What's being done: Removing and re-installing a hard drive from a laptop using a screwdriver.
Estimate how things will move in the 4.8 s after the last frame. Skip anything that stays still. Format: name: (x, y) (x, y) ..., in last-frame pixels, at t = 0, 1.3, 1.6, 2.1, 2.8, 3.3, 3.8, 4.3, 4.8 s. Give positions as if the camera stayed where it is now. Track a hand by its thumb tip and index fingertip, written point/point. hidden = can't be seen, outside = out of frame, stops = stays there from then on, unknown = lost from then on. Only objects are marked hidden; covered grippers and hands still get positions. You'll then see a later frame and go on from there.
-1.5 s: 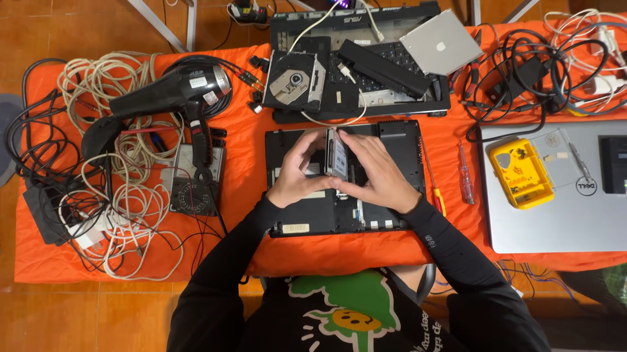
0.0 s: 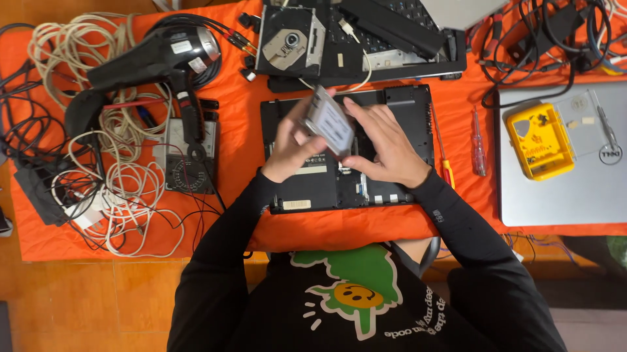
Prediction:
2.5-inch drive in metal caddy: (328, 122) (196, 94) (191, 89) (232, 110) (296, 113) (301, 118) (309, 120) (324, 111) (341, 118)
small black SATA connector with cable: hidden (444, 46) (444, 46) (440, 62) (428, 68) (430, 56) (413, 66) (375, 84) (368, 81)
left hand: (326, 149)/(329, 94) (157, 94)/(209, 57) (152, 93)/(203, 62) (201, 103)/(245, 80) (282, 108)/(306, 81) (292, 113)/(307, 92) (304, 114)/(315, 92) (342, 131)/(328, 90) (353, 141)/(338, 89)
right hand: (341, 167)/(352, 100) (454, 57)/(456, 43) (462, 56)/(466, 44) (429, 62)/(445, 52) (424, 64)/(429, 64) (452, 53)/(449, 51) (425, 67)/(431, 61) (391, 79)/(380, 65) (376, 93)/(370, 73)

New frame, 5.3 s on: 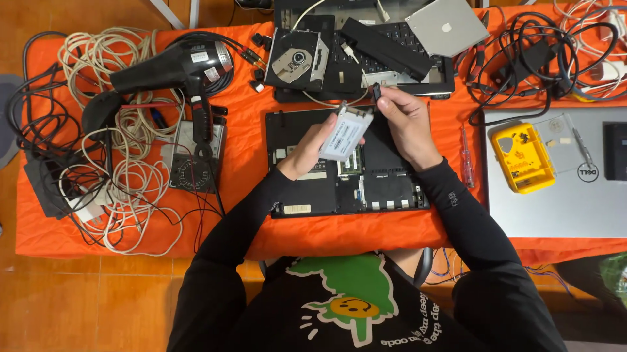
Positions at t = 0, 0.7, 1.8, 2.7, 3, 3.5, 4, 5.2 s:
2.5-inch drive in metal caddy: (346, 133) (346, 139) (343, 137) (339, 129) (341, 127) (341, 128) (336, 123) (338, 130)
small black SATA connector with cable: (377, 93) (362, 104) (358, 109) (352, 103) (351, 102) (349, 102) (339, 104) (340, 103)
left hand: (330, 116)/(361, 123) (331, 117)/(358, 109) (332, 113)/(356, 110) (327, 110)/(347, 109) (331, 111)/(349, 107) (330, 113)/(350, 107) (350, 146)/(330, 95) (318, 117)/(336, 93)
right hand: (382, 101)/(376, 89) (376, 107)/(366, 96) (369, 117)/(362, 105) (348, 139)/(355, 101) (332, 158)/(359, 89) (335, 159)/(352, 94) (341, 170)/(355, 95) (343, 164)/(355, 96)

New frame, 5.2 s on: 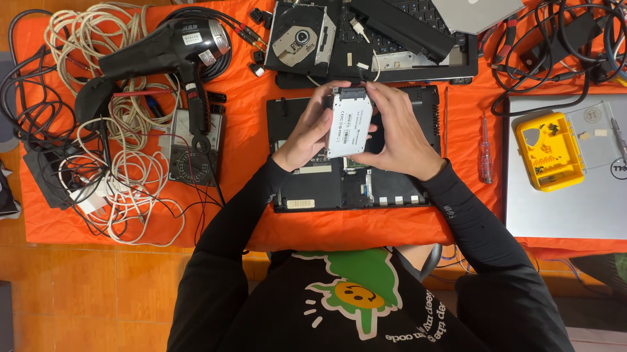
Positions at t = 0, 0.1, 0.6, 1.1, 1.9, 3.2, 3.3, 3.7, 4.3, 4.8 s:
2.5-inch drive in metal caddy: (349, 123) (349, 123) (346, 105) (350, 97) (356, 94) (351, 113) (351, 121) (349, 116) (372, 98) (367, 109)
small black SATA connector with cable: (352, 93) (353, 93) (342, 74) (341, 69) (344, 66) (336, 89) (336, 100) (327, 97) (345, 84) (339, 97)
left hand: (327, 112)/(347, 82) (327, 112)/(349, 81) (321, 94)/(334, 71) (325, 93)/(332, 70) (335, 102)/(338, 73) (337, 134)/(341, 79) (344, 144)/(354, 83) (347, 120)/(333, 89) (330, 100)/(336, 95) (327, 105)/(323, 111)
right hand: (353, 158)/(369, 85) (351, 156)/(370, 85) (353, 140)/(385, 73) (367, 117)/(367, 88) (383, 104)/(371, 86) (377, 119)/(370, 94) (372, 127)/(363, 106) (350, 153)/(351, 117) (393, 102)/(385, 95) (385, 112)/(380, 101)

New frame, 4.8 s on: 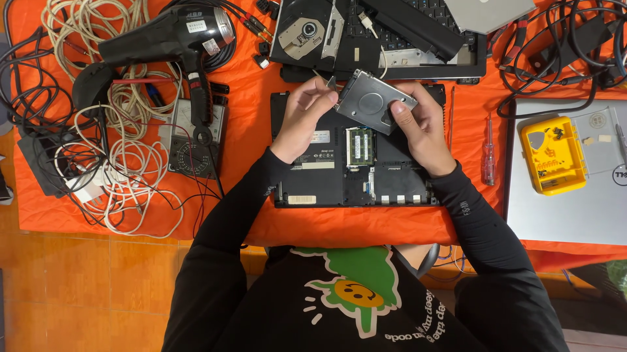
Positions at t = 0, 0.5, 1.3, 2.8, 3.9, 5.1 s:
2.5-inch drive in metal caddy: (374, 103) (374, 102) (376, 105) (369, 90) (362, 96) (381, 101)
small black SATA connector with cable: (346, 89) (346, 90) (347, 88) (334, 79) (328, 86) (353, 88)
left hand: (333, 97)/(328, 103) (332, 91)/(332, 92) (342, 100)/(347, 99) (335, 94)/(336, 79) (346, 109)/(333, 73) (352, 105)/(356, 77)
right hand: (393, 106)/(388, 94) (396, 103)/(392, 95) (396, 103)/(389, 92) (390, 100)/(408, 56) (381, 110)/(399, 60) (369, 128)/(395, 78)

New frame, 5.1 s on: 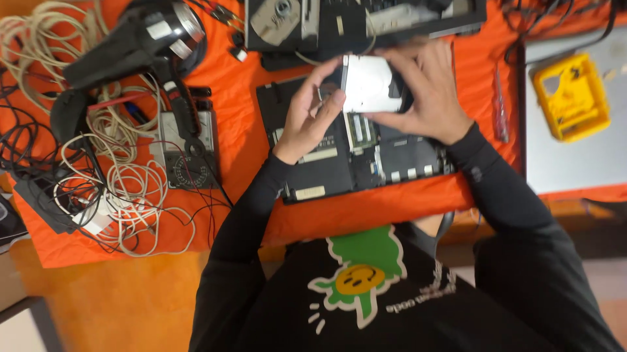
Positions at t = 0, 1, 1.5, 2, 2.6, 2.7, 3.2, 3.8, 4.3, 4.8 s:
2.5-inch drive in metal caddy: (372, 84) (448, 37) (440, 37) (434, 53) (429, 51) (428, 65) (425, 149) (420, 156) (413, 160) (414, 159)
small black SATA connector with cable: (340, 77) hidden hidden hidden hidden hidden (394, 152) (386, 158) (382, 166) (385, 163)
left hand: (343, 96)/(340, 64) (317, 90)/(307, 51) (310, 91)/(307, 53) (329, 92)/(327, 58) (343, 91)/(332, 53) (342, 89)/(325, 51) (339, 93)/(328, 62) (399, 199)/(377, 136) (395, 197)/(372, 137) (392, 185)/(386, 144)
right hand: (365, 115)/(382, 58) (445, 69)/(458, 34) (432, 74)/(445, 32) (423, 86)/(441, 39) (424, 88)/(441, 42) (416, 93)/(439, 39) (423, 183)/(427, 130) (419, 183)/(417, 138) (417, 190)/(412, 143) (413, 188)/(414, 139)

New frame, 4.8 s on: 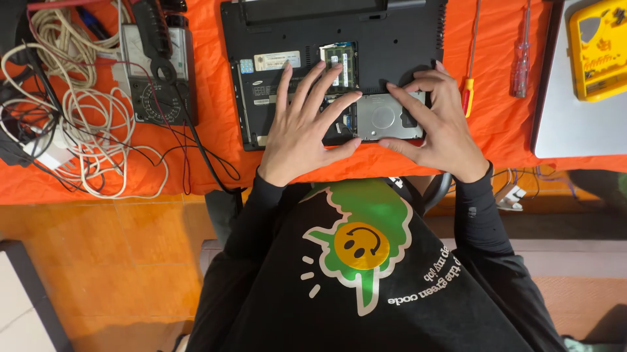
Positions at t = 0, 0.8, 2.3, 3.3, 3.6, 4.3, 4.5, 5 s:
small black SATA connector with cable: (354, 115) (355, 118) (350, 114) (338, 120) (336, 123) (333, 128) stops
left hand: (359, 141)/(357, 93) (362, 138)/(365, 98) (338, 128)/(341, 98) (332, 122)/(328, 114) (323, 127)/(318, 118) (329, 157)/(325, 135) (330, 156)/(324, 131) (330, 155)/(323, 130)
right hand: (380, 147)/(389, 91) (408, 132)/(424, 100) (402, 126)/(404, 114) (345, 130)/(351, 120) (345, 131)/(350, 122) (339, 134)/(340, 123) stops

